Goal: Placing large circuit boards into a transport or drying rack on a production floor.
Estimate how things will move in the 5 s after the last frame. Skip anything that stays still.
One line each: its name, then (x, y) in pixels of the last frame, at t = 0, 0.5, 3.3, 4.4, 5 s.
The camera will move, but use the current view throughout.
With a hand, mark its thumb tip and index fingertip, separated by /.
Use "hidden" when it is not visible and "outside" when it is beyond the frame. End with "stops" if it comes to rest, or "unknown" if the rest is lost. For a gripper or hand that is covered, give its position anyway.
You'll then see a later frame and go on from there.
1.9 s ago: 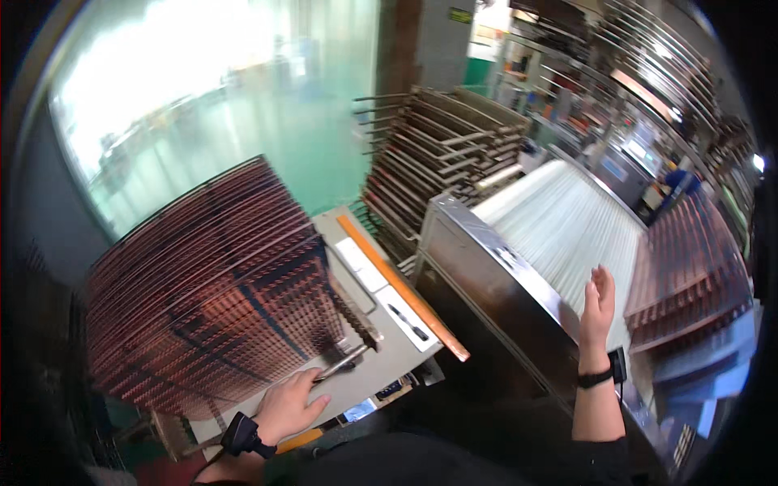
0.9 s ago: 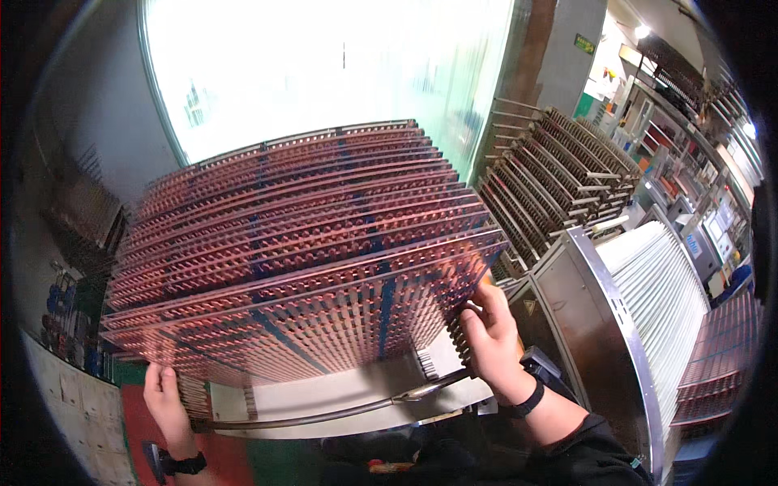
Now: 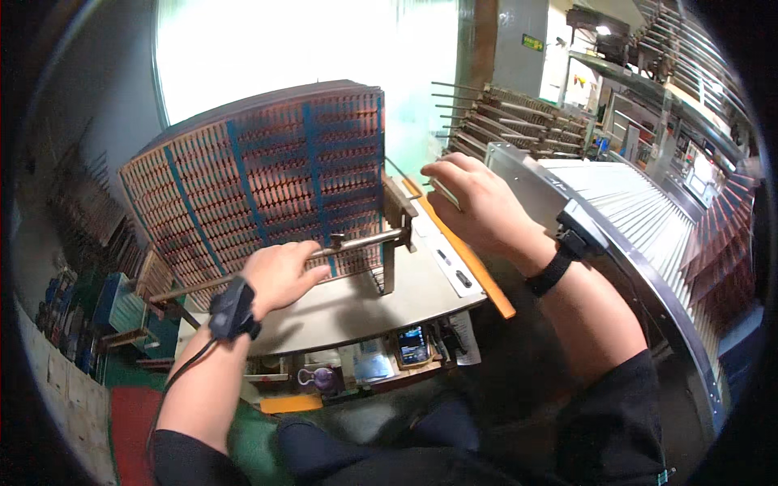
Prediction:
copper circuit board with blue stripes: hidden (753, 227) (253, 166) (241, 149) (225, 156)
left hand: (324, 269)/(313, 253) (331, 246)/(324, 244) (96, 168)/(108, 150) (104, 183)/(110, 178) (111, 177)/(119, 174)
right hand: (442, 198)/(435, 175) (696, 183)/(710, 159) (525, 13)/(505, 15) (356, 22)/(349, 31) (371, 50)/(365, 59)

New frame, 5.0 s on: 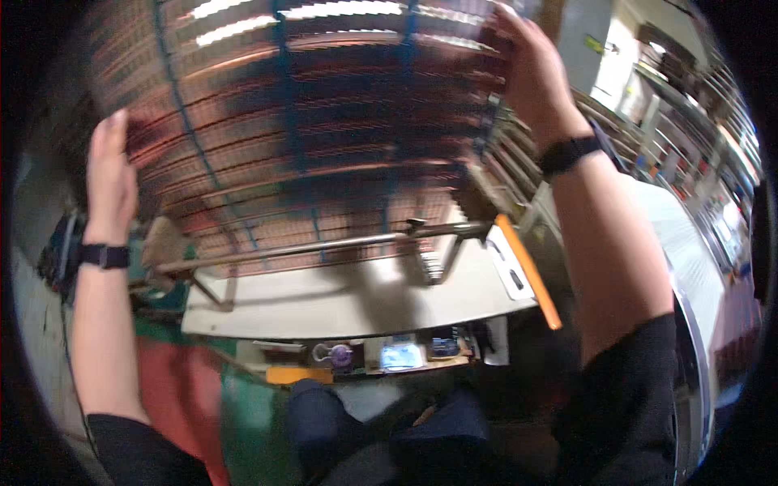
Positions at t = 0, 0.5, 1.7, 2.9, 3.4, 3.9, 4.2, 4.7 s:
copper circuit board with blue stripes: (298, 91) (296, 94) (343, 167) stops
copper circuit board with blue stripes: hidden hidden hidden hidden hidden (331, 95) (312, 89) (306, 94)
left hand: (124, 111)/(137, 107) (129, 121)/(129, 112) (344, 240)/(344, 221) (344, 255)/(339, 218) unknown
right hand: (509, 9)/(492, 17) (526, 26)/(505, 23) unknown

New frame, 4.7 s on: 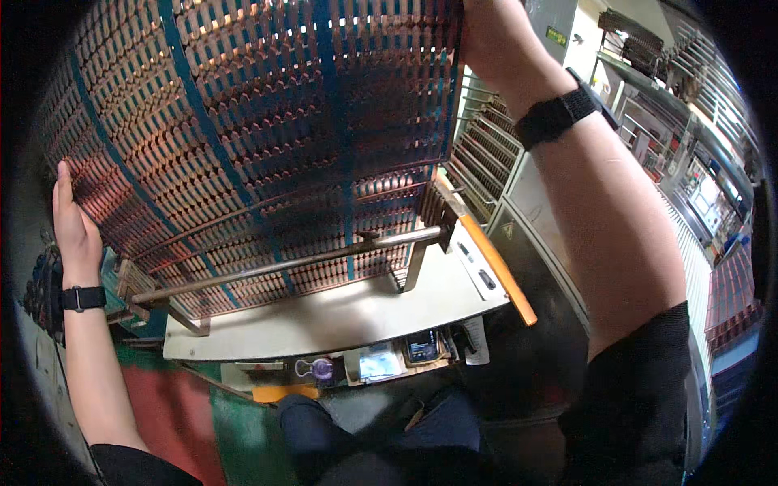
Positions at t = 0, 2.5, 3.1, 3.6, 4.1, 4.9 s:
copper circuit board with blue stripes: (255, 115) (259, 191) (259, 191) (259, 191) (259, 191) hidden
copper circuit board with blue stripes: hidden hidden hidden (239, 132) (252, 136) (261, 194)

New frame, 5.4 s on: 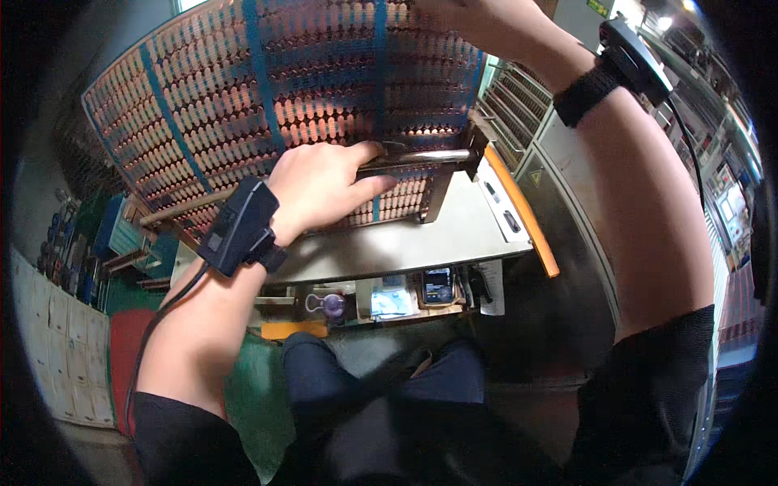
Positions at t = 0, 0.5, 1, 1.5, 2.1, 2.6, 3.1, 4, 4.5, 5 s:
rack locking knob: (394, 147) (391, 149) (395, 146) (388, 152) (392, 154) (379, 155) hidden hidden hidden hidden
left hand: (387, 182)/(367, 161) (385, 168)/(372, 159) (392, 168)/(375, 158) (369, 169)/(366, 160) (379, 168)/(365, 159) (385, 168)/(360, 162) (371, 160)/(350, 151) (373, 189)/(373, 144) (460, 272)/(466, 239) (580, 276)/(581, 272)
right hand: outside (414, 116)/(410, 92) (468, 45)/(487, 59) (394, 161)/(409, 153) (409, 143)/(391, 136) (378, 140)/(380, 131) (378, 141)/(375, 129) unknown

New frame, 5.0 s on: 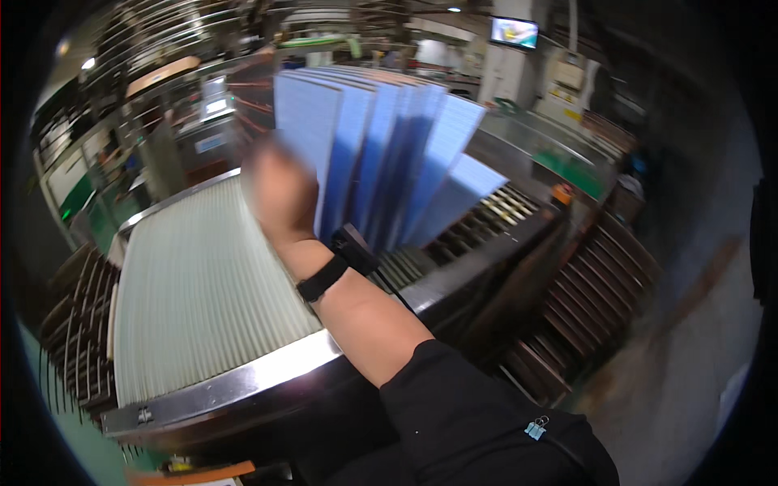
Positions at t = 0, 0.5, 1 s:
copper circuit board with blue stripes: (253, 115) (539, 123) (609, 143)
left hand: outside (233, 433)/(238, 421) (229, 340)/(224, 333)
right hand: (271, 150)/(272, 158) (669, 126)/(658, 125) (642, 167)/(637, 164)

